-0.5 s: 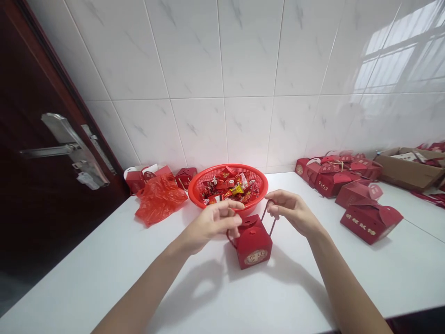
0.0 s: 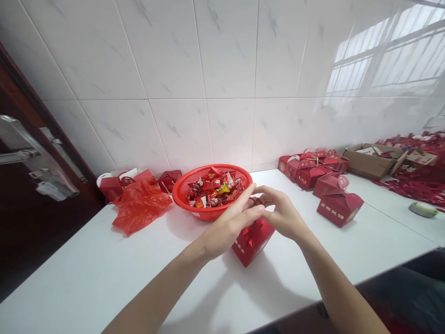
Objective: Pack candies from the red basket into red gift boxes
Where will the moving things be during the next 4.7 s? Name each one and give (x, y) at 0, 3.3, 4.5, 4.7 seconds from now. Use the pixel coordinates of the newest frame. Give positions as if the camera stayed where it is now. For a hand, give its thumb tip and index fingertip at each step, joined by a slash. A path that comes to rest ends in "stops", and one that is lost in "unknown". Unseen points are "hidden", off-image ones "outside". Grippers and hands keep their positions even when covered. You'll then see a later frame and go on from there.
red gift box with red ribbon handles: (252, 239) (320, 215) stops
red gift box with tan rope handles: (138, 181) (162, 176) (223, 237) (221, 236)
left hand: (263, 204)/(255, 183) (122, 163)/(120, 166) (207, 256)/(209, 229) (209, 248)/(209, 233)
right hand: (255, 208)/(246, 196) (211, 268)/(206, 264) (239, 238)/(223, 209) (238, 242)/(221, 217)

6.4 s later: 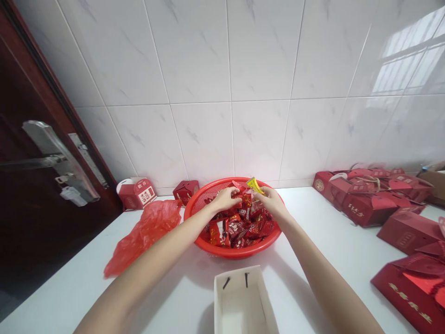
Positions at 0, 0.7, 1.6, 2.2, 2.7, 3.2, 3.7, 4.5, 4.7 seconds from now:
yellow wrapped candy: (255, 186) (243, 222) stops
handful of red wrapped candies: hidden hidden (241, 183) (248, 191) (257, 191) (262, 185) stops
left hand: (243, 202)/(242, 195) (251, 189)/(244, 198) (240, 182)/(235, 187) (251, 186)/(243, 194) (249, 216)/(244, 217) (265, 220)/(257, 222) (240, 210)/(244, 213) (243, 220)/(238, 217) (238, 221)/(244, 220)
right hand: (251, 193)/(252, 194) (247, 199)/(250, 195) (261, 189)/(264, 190) (250, 192)/(253, 191) (260, 185)/(262, 184) (266, 181)/(271, 179) stops

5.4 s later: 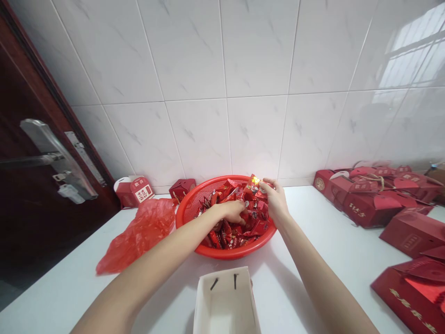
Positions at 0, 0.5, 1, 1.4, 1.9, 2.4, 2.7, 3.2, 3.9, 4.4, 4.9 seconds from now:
left hand: (244, 223)/(244, 222) (243, 186)/(244, 182) (249, 186)/(247, 183) (238, 182)/(238, 183) (245, 226)/(251, 222) (243, 241)/(246, 234) (239, 239)/(240, 232) (232, 240)/(235, 231) (247, 204)/(246, 204) (235, 210)/(246, 206) (242, 203)/(241, 207)
right hand: (259, 182)/(263, 180) (263, 180)/(263, 177) (248, 181)/(249, 185) (252, 185)/(256, 182) (256, 183)/(261, 180) stops

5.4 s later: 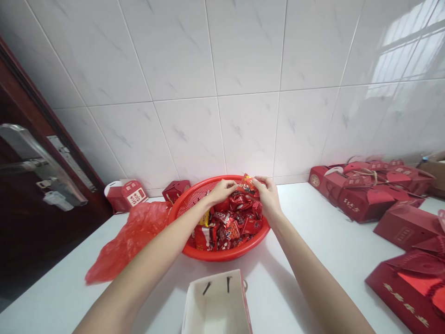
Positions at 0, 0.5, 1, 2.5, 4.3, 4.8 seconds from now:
red gift box with tan rope handles: (217, 304) (217, 304) (217, 304) (217, 304) outside outside
handful of red wrapped candies: (248, 185) (245, 184) (242, 188) (224, 225) outside outside
left hand: (244, 185)/(237, 192) (240, 180)/(237, 181) (241, 181)/(239, 183) (228, 228)/(228, 203) outside (187, 329)/(205, 331)
right hand: (252, 178)/(255, 179) (250, 183)/(255, 173) (248, 189)/(252, 175) (228, 223)/(221, 209) outside outside

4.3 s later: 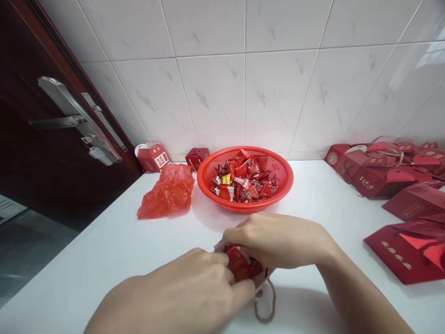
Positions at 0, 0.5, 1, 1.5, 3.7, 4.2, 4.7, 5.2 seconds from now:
red gift box with tan rope handles: (247, 271) (245, 272) (249, 272) (248, 273) (243, 262) (249, 255) (250, 251) (243, 255)
handful of red wrapped candies: (241, 263) (241, 260) (247, 267) (244, 267) (235, 272) hidden hidden hidden
left hand: (231, 318)/(259, 310) (237, 236)/(247, 240) unknown
right hand: (251, 250)/(233, 257) (272, 264)/(265, 272) (282, 265)/(273, 280) (282, 265)/(272, 259) (269, 270)/(263, 255) (260, 248)/(271, 237) (264, 242)/(260, 217) (259, 259)/(250, 241)

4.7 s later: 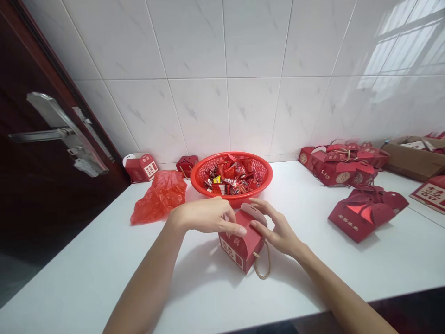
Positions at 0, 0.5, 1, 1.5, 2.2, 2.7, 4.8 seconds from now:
red gift box with tan rope handles: (243, 239) (236, 243) (234, 243) (243, 237) (322, 232) (345, 213) (339, 203)
right hand: (253, 220)/(248, 203) (249, 231)/(241, 221) (244, 239)/(235, 226) (260, 229)/(255, 209) (316, 238)/(322, 227) (350, 215)/(351, 204) unknown

